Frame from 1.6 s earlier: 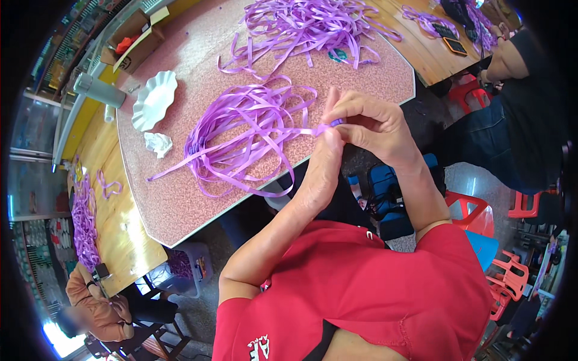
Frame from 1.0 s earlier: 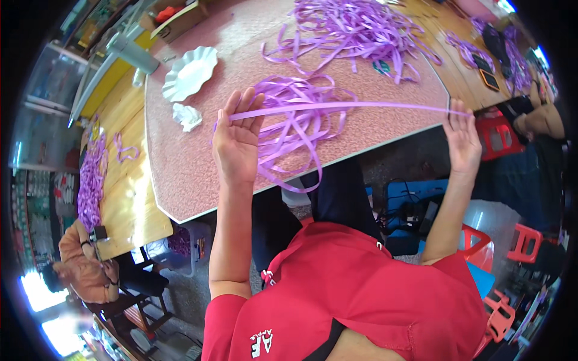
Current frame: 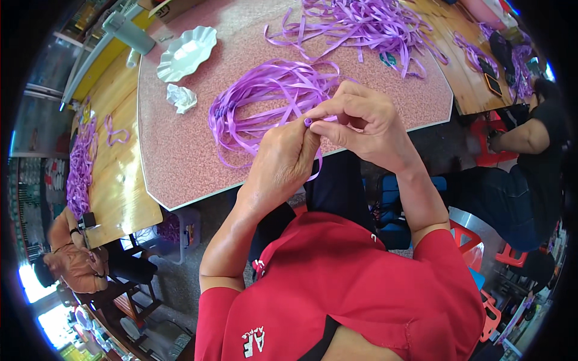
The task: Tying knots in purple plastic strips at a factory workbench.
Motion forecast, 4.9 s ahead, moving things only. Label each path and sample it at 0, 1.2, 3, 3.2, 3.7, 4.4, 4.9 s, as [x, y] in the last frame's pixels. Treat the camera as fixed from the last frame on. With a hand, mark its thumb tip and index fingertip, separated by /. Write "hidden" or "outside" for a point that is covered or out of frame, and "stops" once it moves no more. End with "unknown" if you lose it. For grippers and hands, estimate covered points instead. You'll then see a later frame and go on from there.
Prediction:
purple ribbon with small clasp: [309, 122] [324, 112] [317, 117] [311, 112] [313, 120] [316, 122] [318, 121]
left hand: [318, 128]/[315, 128] [316, 120]/[314, 110] [319, 122]/[315, 117] [309, 119]/[307, 112] [309, 128]/[305, 120] [310, 129]/[308, 122] [315, 130]/[312, 123]
right hand: [319, 130]/[313, 114] [342, 115]/[335, 98] [330, 120]/[325, 110] [323, 117]/[315, 104] [325, 125]/[318, 113] [334, 123]/[324, 116] [332, 123]/[329, 116]

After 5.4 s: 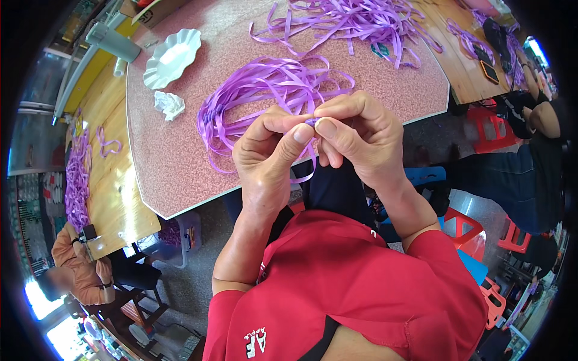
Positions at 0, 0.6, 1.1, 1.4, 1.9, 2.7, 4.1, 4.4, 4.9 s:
purple ribbon with small clasp: [312, 122] [317, 131] [310, 125] [310, 126] [311, 138] [300, 135] [304, 126] [302, 131] [296, 103]
left hand: [306, 131]/[303, 125] [310, 138]/[309, 132] [291, 126]/[303, 127] [287, 124]/[307, 123] [296, 139]/[315, 137] [297, 134]/[302, 129] [294, 115]/[299, 125] [295, 111]/[297, 123] [285, 98]/[292, 114]
right hand: [325, 125]/[322, 118] [330, 139]/[327, 128] [316, 128]/[318, 117] [318, 131]/[319, 117] [322, 145]/[318, 130] [311, 141]/[306, 130] [313, 125]/[308, 119] [306, 119]/[300, 116] [299, 110]/[297, 98]

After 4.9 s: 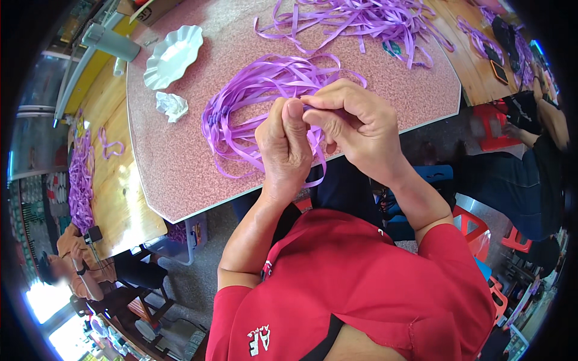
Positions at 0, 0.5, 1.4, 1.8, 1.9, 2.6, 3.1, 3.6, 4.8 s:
purple ribbon with small clasp: [307, 108] [302, 103] [258, 58] [264, 64] [263, 65] [264, 69] [267, 70] [269, 70] [271, 57]
left hand: [296, 102]/[303, 119] [293, 96]/[296, 111] [244, 60]/[262, 76] [251, 62]/[266, 76] [251, 63]/[266, 76] [247, 69]/[271, 70] [248, 70]/[273, 71] [261, 68]/[269, 77] [261, 61]/[268, 57]
right hand: [312, 117]/[309, 103] [306, 110]/[309, 101] [262, 61]/[267, 61] [267, 66]/[267, 58] [268, 66]/[267, 58] [271, 73]/[264, 62] [274, 76]/[270, 64] [276, 72]/[272, 64] [281, 61]/[272, 50]

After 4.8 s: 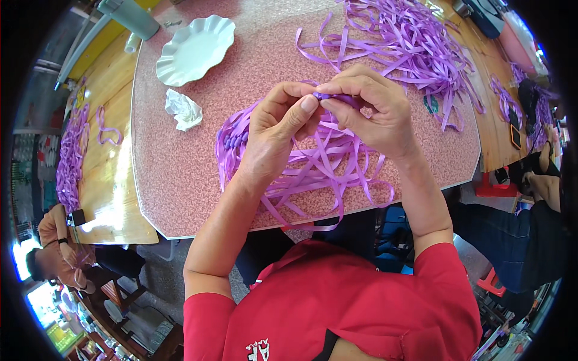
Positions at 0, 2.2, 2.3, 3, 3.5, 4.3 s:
left hand: [309, 98]/[316, 93] [312, 104]/[312, 96] [312, 105]/[312, 96] [314, 106]/[314, 95] [313, 107]/[313, 96] [316, 114]/[315, 105]
right hand: [331, 103]/[326, 90] [331, 106]/[324, 91] [331, 106]/[325, 92] [328, 105]/[326, 90] [330, 104]/[328, 92] [333, 101]/[325, 107]

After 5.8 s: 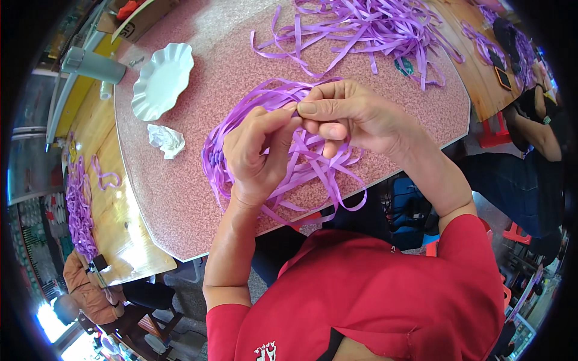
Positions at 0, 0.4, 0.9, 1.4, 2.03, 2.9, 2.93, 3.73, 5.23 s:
purple ribbon with small clasp: [297, 113] [293, 113] [298, 115] [298, 121] [289, 124] [282, 132] [280, 133] [291, 126] [308, 136]
left hand: [296, 119]/[290, 110] [303, 122]/[290, 100] [291, 119]/[300, 125] [285, 119]/[299, 122] [286, 123]/[290, 123] [278, 134]/[284, 125] [274, 135]/[281, 125] [288, 127]/[290, 126] [312, 139]/[309, 130]
right hand: [306, 101]/[304, 117] [304, 112]/[296, 113] [308, 119]/[301, 109] [309, 125]/[299, 111] [296, 133]/[291, 121] [296, 139]/[290, 130] [293, 141]/[288, 130] [303, 136]/[300, 123] [322, 141]/[320, 129]

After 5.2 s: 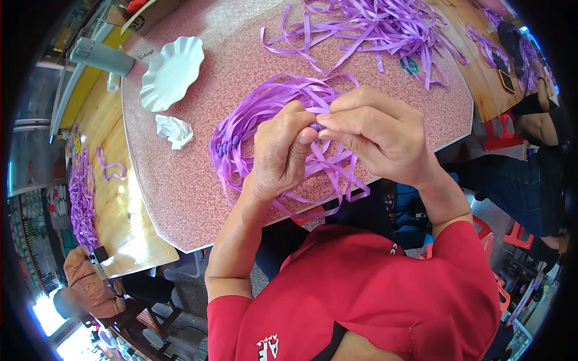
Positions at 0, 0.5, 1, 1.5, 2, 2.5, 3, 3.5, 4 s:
purple ribbon with small clasp: [316, 126] [309, 116] [342, 138] [347, 196] [330, 193] [319, 174] [321, 177] [314, 168] [327, 178]
left hand: [320, 130]/[317, 121] [314, 118]/[307, 116] [332, 140]/[344, 142] [346, 198]/[338, 186] [326, 193]/[323, 181] [309, 176]/[316, 169] [309, 176]/[316, 173] [298, 171]/[311, 166] [306, 184]/[315, 166]
right hand: [329, 131]/[329, 119] [320, 118]/[322, 120] [350, 144]/[352, 132] [359, 203]/[359, 199] [341, 205]/[342, 197] [325, 184]/[333, 173] [337, 182]/[334, 179] [329, 174]/[327, 164] [341, 181]/[339, 172]

